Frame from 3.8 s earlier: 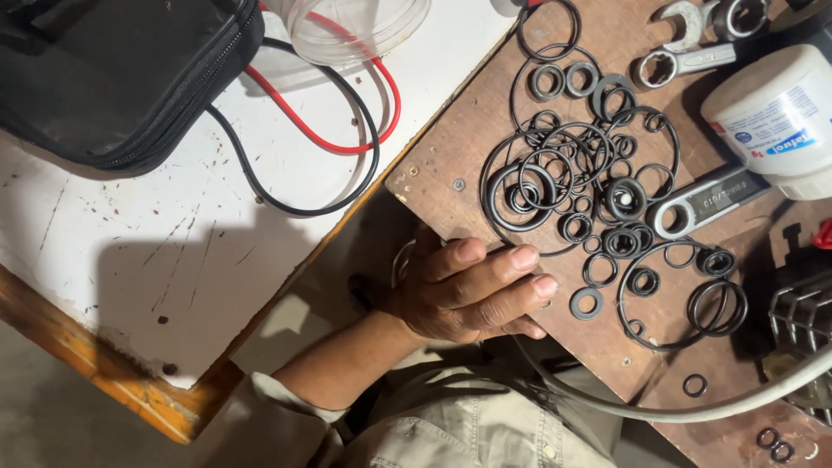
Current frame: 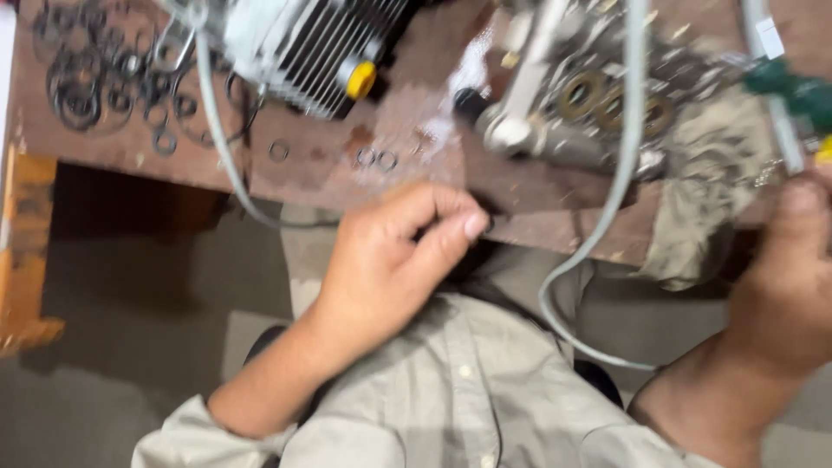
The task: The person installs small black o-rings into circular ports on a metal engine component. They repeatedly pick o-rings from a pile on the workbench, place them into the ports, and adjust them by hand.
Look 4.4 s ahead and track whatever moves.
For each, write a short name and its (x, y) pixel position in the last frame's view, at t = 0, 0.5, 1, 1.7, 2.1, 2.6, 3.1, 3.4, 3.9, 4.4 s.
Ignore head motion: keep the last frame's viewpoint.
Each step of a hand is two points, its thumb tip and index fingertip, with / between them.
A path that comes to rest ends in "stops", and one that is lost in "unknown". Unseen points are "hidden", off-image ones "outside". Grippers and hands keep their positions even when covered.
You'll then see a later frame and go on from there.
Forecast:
small black o-ring: (493, 221) (555, 223) (602, 109) (588, 88) (580, 83) (581, 83) (583, 84) (584, 83) (588, 87) hidden
left hand: (479, 219)/(477, 224) (546, 223)/(543, 211) (511, 217)/(509, 202) (498, 223)/(502, 214) stops
right hand: (789, 198)/(780, 190) (563, 222)/(571, 216) (610, 103)/(624, 101) (582, 91)/(604, 82) (580, 85)/(607, 69) (563, 78)/(595, 61) (589, 85)/(590, 86) (572, 79)/(595, 74) (588, 86)/(596, 87) (618, 96)/(607, 100)

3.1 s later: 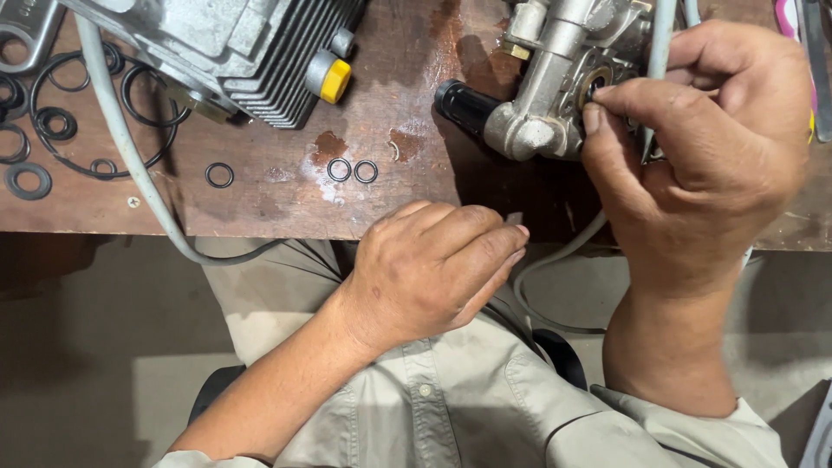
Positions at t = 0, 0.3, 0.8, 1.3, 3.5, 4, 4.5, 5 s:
small black o-ring: (597, 87) (599, 86) (598, 90) hidden hidden hidden hidden (366, 188)
left hand: (514, 239)/(517, 231) (513, 238)/(517, 231) (516, 238)/(516, 231) (514, 238)/(517, 231) (507, 244)/(509, 241) (417, 281)/(410, 274) (256, 230)/(236, 195) (268, 250)/(247, 216)
right hand: (601, 87)/(606, 89) (584, 81)/(612, 77) (596, 88)/(610, 90) (629, 98)/(623, 104) unknown

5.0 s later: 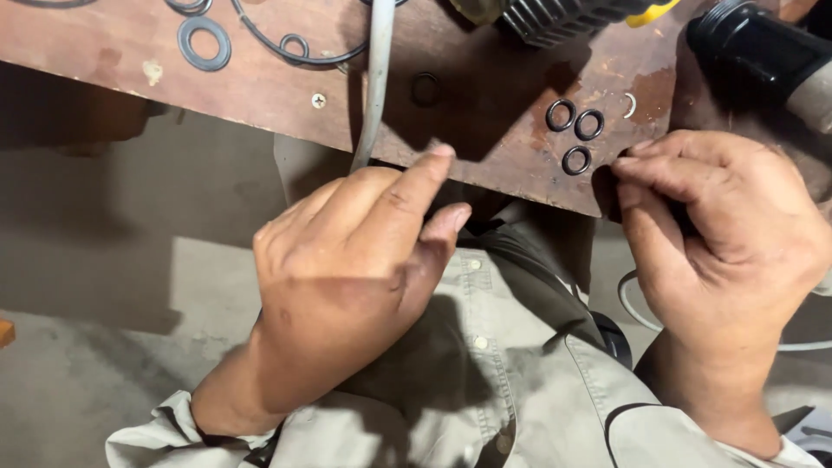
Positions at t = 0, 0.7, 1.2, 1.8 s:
small thin black o-ring: (425, 88) (425, 88) (438, 98) (495, 164)
left hand: (460, 199)/(445, 153) (493, 213)/(487, 162) (428, 159)/(411, 102) (490, 196)/(476, 155)
right hand: (624, 171)/(622, 167) (581, 184)/(590, 161) (596, 206)/(600, 172) (613, 228)/(607, 186)

